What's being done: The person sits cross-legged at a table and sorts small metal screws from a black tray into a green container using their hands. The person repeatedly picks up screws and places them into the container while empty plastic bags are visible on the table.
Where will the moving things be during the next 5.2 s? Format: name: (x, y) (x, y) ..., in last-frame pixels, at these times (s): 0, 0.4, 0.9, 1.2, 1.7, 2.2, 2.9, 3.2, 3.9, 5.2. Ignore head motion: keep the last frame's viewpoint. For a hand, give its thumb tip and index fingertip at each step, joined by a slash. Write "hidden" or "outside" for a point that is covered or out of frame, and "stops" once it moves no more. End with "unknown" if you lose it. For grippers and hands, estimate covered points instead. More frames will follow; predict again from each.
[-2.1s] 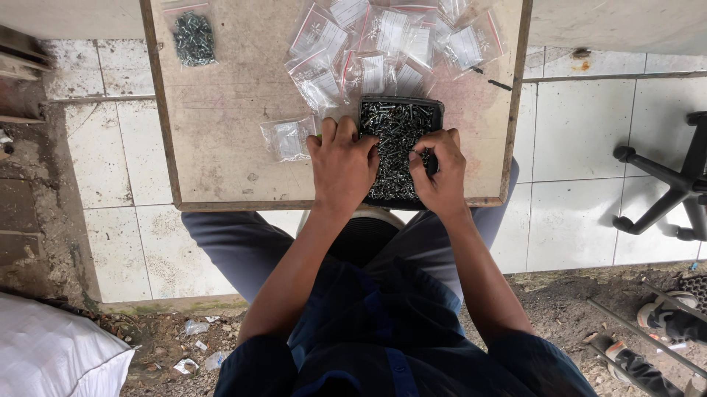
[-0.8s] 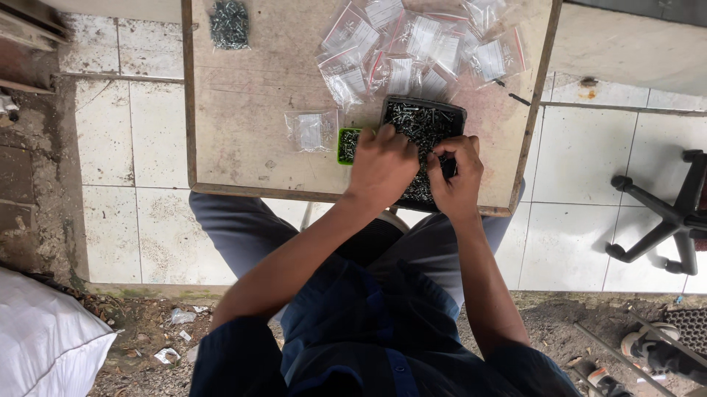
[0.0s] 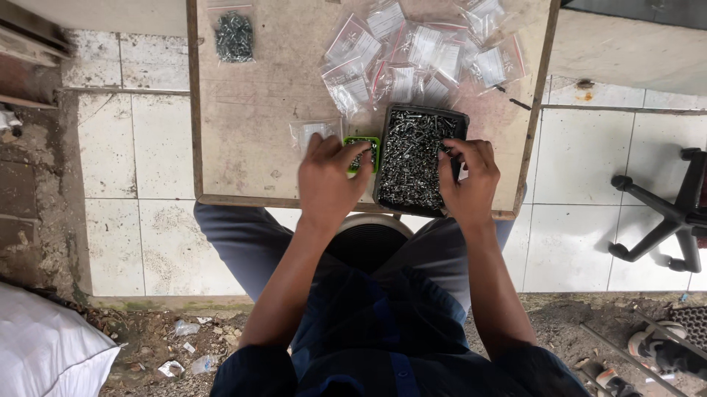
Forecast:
left hand: (366, 155)/(368, 146) (393, 159)/(396, 152) (396, 150)/(397, 141) (394, 144)/(396, 141) (392, 145)/(395, 140) (393, 149)/(393, 149) (368, 161)/(374, 155) (383, 178)/(391, 166) (382, 178)/(387, 172) (378, 179)/(387, 176)
right hand: (444, 151)/(444, 142) (427, 153)/(427, 145) (432, 154)/(429, 147) (436, 151)/(430, 149) (437, 151)/(430, 149) (439, 150)/(431, 147) (433, 154)/(431, 145) (413, 169)/(409, 162) (399, 152)/(395, 139) (395, 146)/(394, 143)

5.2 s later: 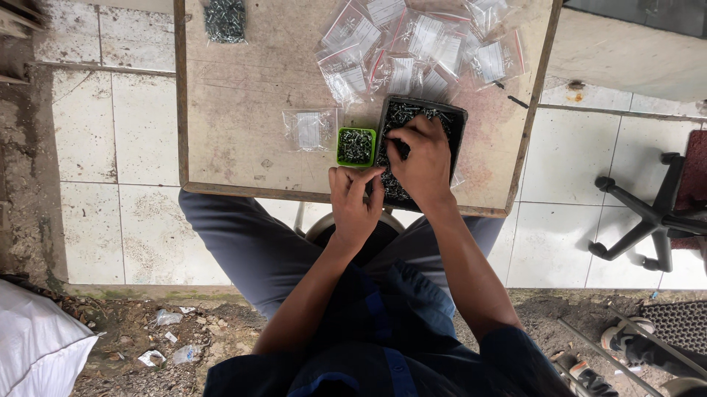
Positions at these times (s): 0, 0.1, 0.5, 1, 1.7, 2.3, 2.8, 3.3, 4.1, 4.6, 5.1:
left hand: (373, 173)/(383, 170) (373, 173)/(383, 171) (373, 174)/(384, 174) (371, 174)/(381, 175) (389, 184)/(399, 194) (388, 186)/(397, 201) (386, 185)/(393, 197) (384, 187)/(393, 197) (388, 183)/(397, 194) (388, 184)/(399, 195) (371, 186)/(371, 186)
right hand: (391, 139)/(391, 137) (391, 140)/(390, 137) (393, 137)/(390, 135) (399, 141)/(402, 141) (444, 152)/(443, 135) (419, 139)/(417, 139) (416, 144)/(414, 139) (401, 151)/(403, 151) (399, 154)/(394, 149) (410, 166)/(399, 171) (408, 178)/(392, 183)

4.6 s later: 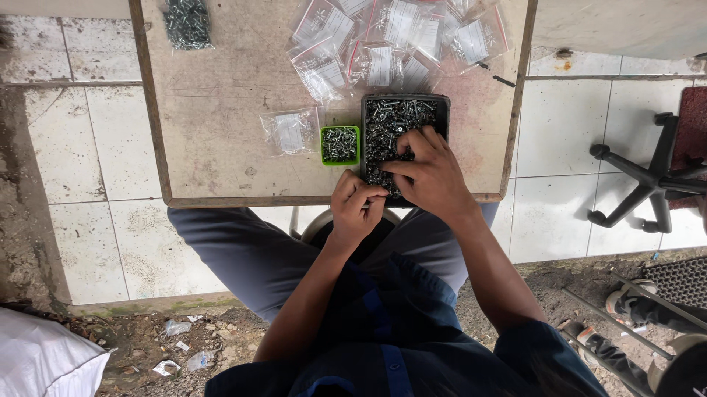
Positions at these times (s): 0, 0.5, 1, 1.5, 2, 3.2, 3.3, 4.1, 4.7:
left hand: (375, 184)/(387, 194) (359, 186)/(357, 187) (364, 188)/(363, 184) (365, 186)/(366, 183) (366, 187)/(370, 184) (367, 187)/(373, 187) stops
right hand: (396, 162)/(385, 169) (395, 175)/(379, 182) (376, 149)/(373, 149) (373, 170)/(377, 178) (422, 141)/(392, 133) (416, 133)/(406, 121) (414, 133)/(405, 125) (413, 139)/(420, 142) (431, 145)/(430, 137)

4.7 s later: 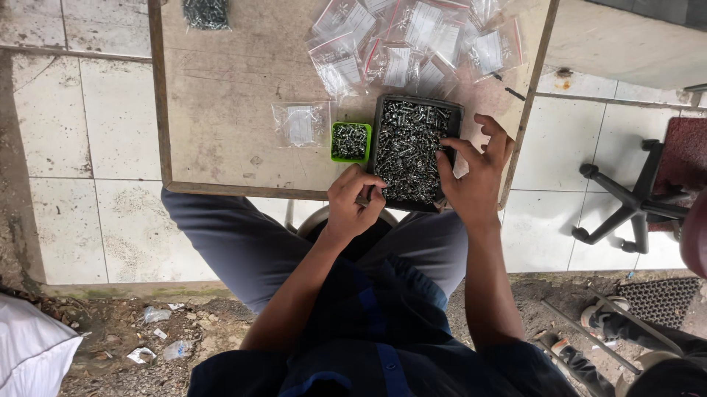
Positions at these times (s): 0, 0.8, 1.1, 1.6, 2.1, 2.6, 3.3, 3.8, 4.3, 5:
left hand: (378, 185)/(385, 185) (379, 183)/(386, 186) (378, 182)/(386, 186) (377, 181)/(384, 186) (378, 183)/(386, 186) (379, 183)/(386, 185) (400, 175)/(404, 171) (398, 163)/(399, 164) (400, 166)/(400, 162) (428, 171)/(427, 171)
right hand: (442, 148)/(443, 141) (430, 144)/(430, 139) (442, 138)/(443, 137) (422, 133)/(416, 121) (417, 141)/(418, 140) (429, 127)/(425, 121) (430, 151)/(432, 146) (435, 145)/(437, 151) (451, 151)/(448, 150) (473, 152)/(474, 138)

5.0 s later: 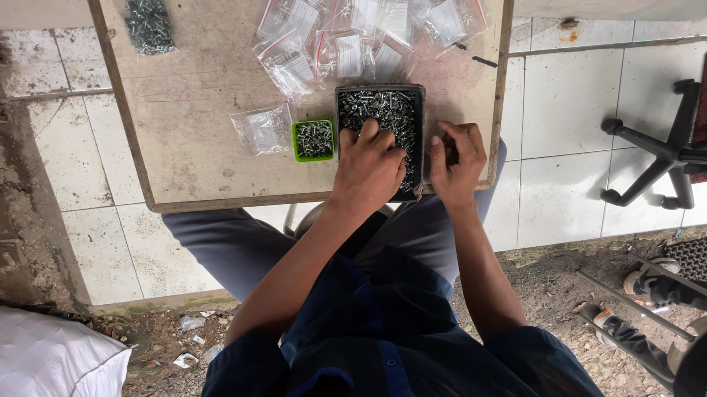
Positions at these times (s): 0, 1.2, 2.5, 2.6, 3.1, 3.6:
left hand: (399, 160)/(397, 160) (398, 161)/(396, 161) (374, 220)/(386, 213) (424, 290)/(424, 293) unknown
right hand: (439, 133)/(439, 118) (416, 160)/(418, 157) (403, 142)/(400, 126) (399, 144)/(398, 128) (407, 140)/(410, 128) (429, 150)/(426, 135)

